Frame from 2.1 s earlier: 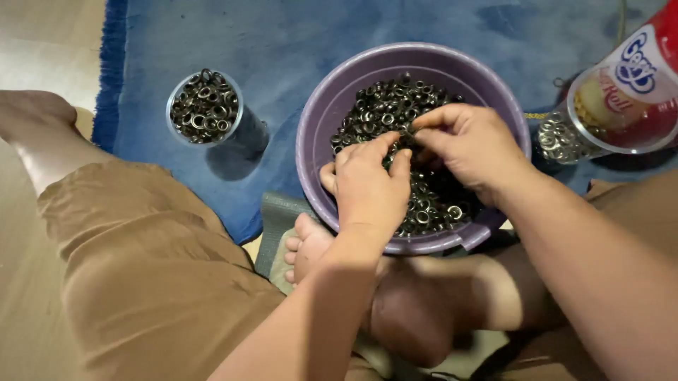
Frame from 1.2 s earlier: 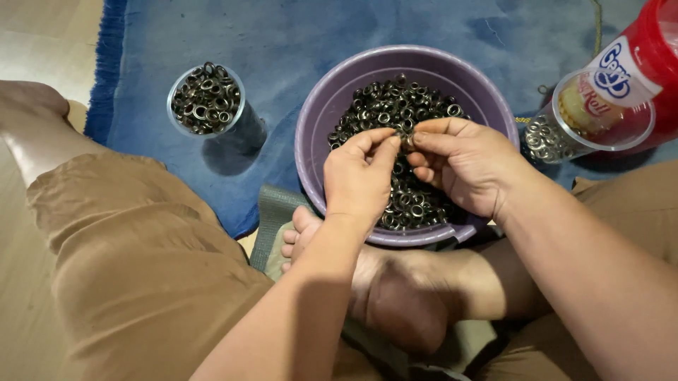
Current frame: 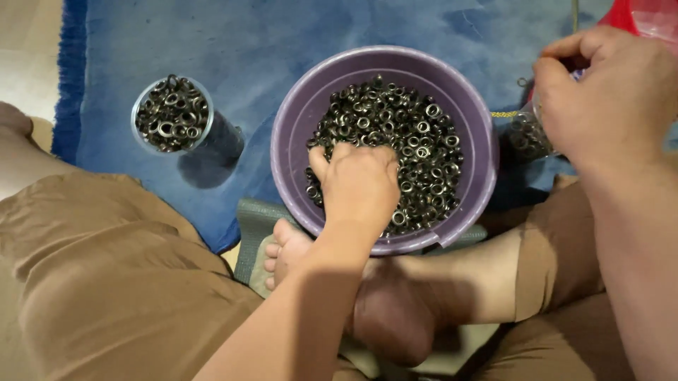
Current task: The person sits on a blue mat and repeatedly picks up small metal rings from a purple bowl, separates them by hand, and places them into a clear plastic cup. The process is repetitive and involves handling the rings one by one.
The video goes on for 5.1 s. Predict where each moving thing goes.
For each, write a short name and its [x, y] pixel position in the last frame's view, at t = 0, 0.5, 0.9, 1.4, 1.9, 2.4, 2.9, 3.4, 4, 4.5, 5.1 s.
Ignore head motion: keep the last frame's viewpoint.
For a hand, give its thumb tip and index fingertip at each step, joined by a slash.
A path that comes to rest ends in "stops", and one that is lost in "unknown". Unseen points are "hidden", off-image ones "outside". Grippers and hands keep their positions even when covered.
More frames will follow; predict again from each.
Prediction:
small metal ring: hidden [396, 150] [535, 64] hidden hidden hidden hidden hidden hidden hidden hidden
small metal ring: hidden hidden hidden hidden [405, 101] [405, 150] [575, 76] hidden hidden hidden hidden
left hand: [387, 163]/[392, 175] [400, 162]/[401, 155] [376, 147]/[380, 151] [382, 155]/[387, 154] [383, 153]/[376, 149] [407, 177]/[401, 157] [406, 187]/[399, 176] [399, 176]/[389, 175] [385, 185]/[379, 183] [384, 176]/[390, 174] [380, 168]/[383, 160]
right hand: [550, 60]/[544, 56] [403, 146]/[398, 146] [557, 70]/[542, 58] [457, 87]/[449, 79] [409, 109]/[412, 109] [413, 148]/[410, 149] [593, 73]/[589, 67] [473, 93]/[472, 93] [406, 188]/[394, 174] [411, 177]/[399, 179] [393, 168]/[394, 162]

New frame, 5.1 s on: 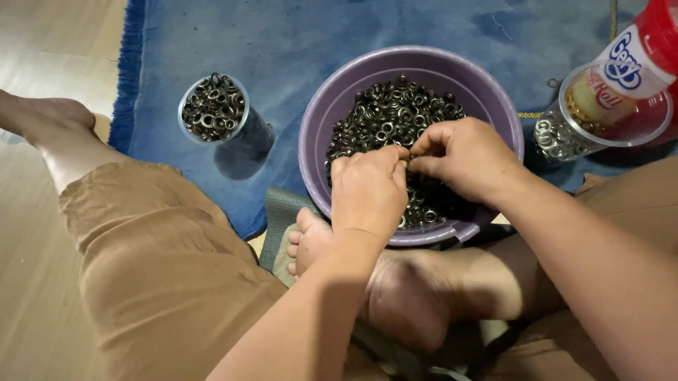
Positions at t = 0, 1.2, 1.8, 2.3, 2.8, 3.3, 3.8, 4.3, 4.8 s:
small metal ring: [408, 161] [404, 155] [404, 153] [400, 152] [401, 146] [403, 152] [505, 92] hidden hidden
left hand: [400, 163]/[404, 156] [401, 164]/[405, 148] [399, 162]/[407, 145] [399, 161]/[405, 146] [392, 155]/[397, 145] [393, 153]/[398, 130] [442, 170]/[431, 142] [419, 174]/[418, 169] [413, 168]/[418, 158]
right hand: [413, 163]/[413, 158] [414, 158]/[404, 151] [405, 157]/[408, 146] [401, 157]/[399, 139] [408, 143]/[402, 125] [405, 162]/[400, 150] [514, 95]/[512, 97] [597, 76]/[589, 85] [415, 152]/[405, 151]

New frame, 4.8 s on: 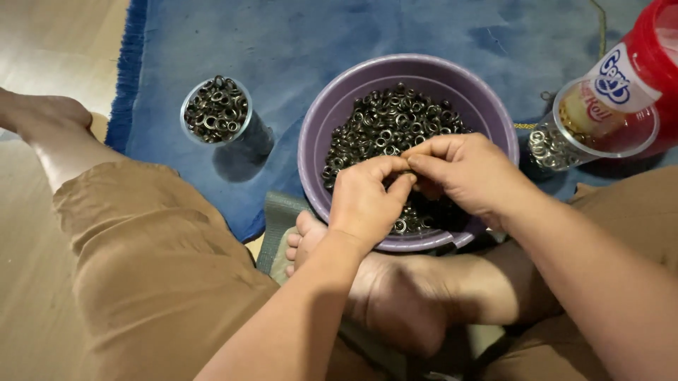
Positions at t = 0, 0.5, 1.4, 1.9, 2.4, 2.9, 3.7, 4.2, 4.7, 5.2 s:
small metal ring: hidden hidden hidden hidden hidden [406, 149] [421, 138] [430, 114] [422, 124] [405, 159]
small metal ring: hidden hidden hidden hidden hidden hidden hidden [433, 134] [444, 143] hidden
left hand: [411, 176]/[415, 167] [401, 192]/[402, 178] [414, 206]/[399, 193] [405, 192]/[391, 192] [394, 183]/[393, 183] [395, 159]/[392, 144] [385, 159]/[390, 153] [394, 159]/[395, 166] [389, 155]/[395, 166] [402, 163]/[405, 160]
right hand: [412, 160]/[403, 159] [511, 91]/[507, 84] [433, 208]/[424, 206] [428, 183]/[414, 179] [416, 192]/[410, 182] [405, 165]/[401, 156] [415, 149]/[412, 135] [446, 142]/[426, 107] [449, 108]/[432, 116] [411, 162]/[404, 148]

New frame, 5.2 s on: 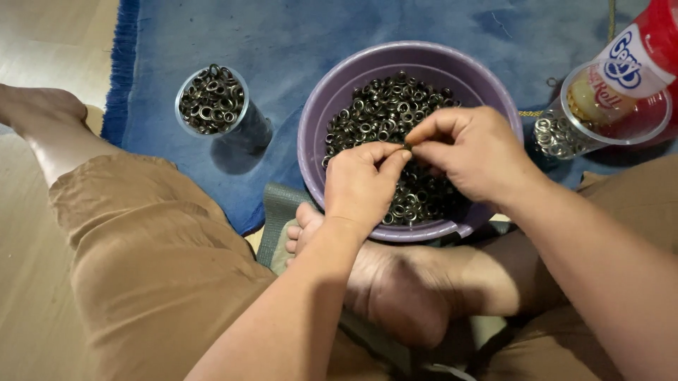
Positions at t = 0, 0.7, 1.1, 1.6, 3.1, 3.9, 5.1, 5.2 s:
small metal ring: [408, 147] [448, 130] [606, 85] hidden hidden hidden hidden hidden
left hand: [404, 152]/[408, 149] [444, 141]/[447, 132] [437, 196]/[415, 178] [428, 171]/[434, 169] [415, 155]/[412, 151] [411, 161]/[411, 157] [403, 153]/[402, 156] [400, 153]/[400, 154]
right hand: [414, 150]/[407, 136] [464, 130]/[453, 118] [628, 79]/[617, 74] [542, 82]/[534, 70] [421, 162]/[408, 149] [433, 141]/[425, 150] [406, 164]/[401, 154] [425, 155]/[415, 146]

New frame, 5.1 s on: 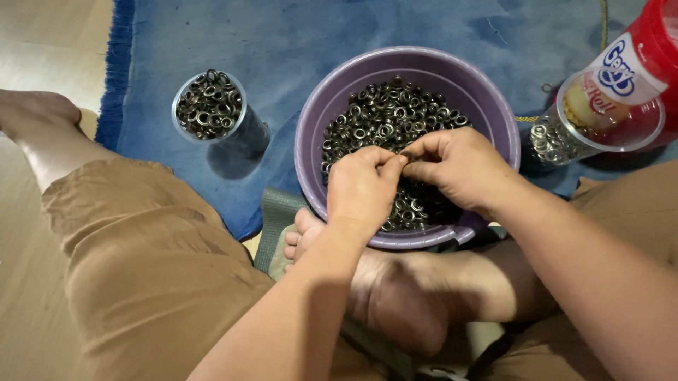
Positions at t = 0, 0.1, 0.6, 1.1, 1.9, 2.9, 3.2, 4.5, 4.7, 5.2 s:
small metal ring: hidden hidden hidden [431, 132] [427, 159] [550, 89] [593, 98] hidden hidden hidden
left hand: [399, 159]/[398, 161] [397, 159]/[396, 160] [399, 155]/[399, 160] [393, 143]/[394, 142] [412, 160]/[415, 154] [413, 156]/[418, 154] [406, 156]/[412, 152] [405, 171]/[411, 158] [406, 170]/[405, 154] [408, 170]/[411, 158]
right hand: [403, 170]/[398, 160] [422, 161]/[411, 152] [419, 129]/[424, 130] [430, 136]/[433, 139] [433, 165]/[427, 155] [547, 98]/[555, 94] [607, 93]/[607, 100] [421, 168]/[411, 152] [414, 163]/[407, 153] [414, 166]/[417, 154]

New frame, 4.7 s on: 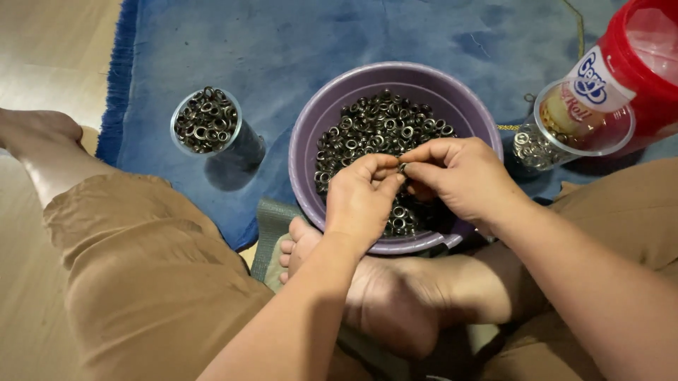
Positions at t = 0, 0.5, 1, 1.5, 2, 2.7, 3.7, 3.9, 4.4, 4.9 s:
clear plastic cup with silver rings: [574, 125] [574, 125] [574, 125] [574, 125] [531, 117] [548, 129] stops
small metal ring: [403, 166] [407, 164] [407, 165] [563, 91] hidden hidden hidden hidden hidden hidden
left hand: [399, 178]/[398, 162] [401, 177]/[403, 166] [404, 177]/[404, 165] [397, 177]/[391, 168] [399, 179]/[390, 169] [398, 188]/[399, 188] [395, 188]/[390, 188] [395, 186]/[391, 185] [386, 179]/[388, 175] [390, 165]/[383, 154]
right hand: [405, 170]/[399, 161] [405, 173]/[408, 162] [412, 171]/[404, 158] [576, 92]/[570, 85] [496, 143]/[513, 151] [423, 200]/[409, 191] [413, 164]/[406, 164] [405, 168]/[400, 155] [394, 179]/[400, 157] [392, 152]/[386, 155]

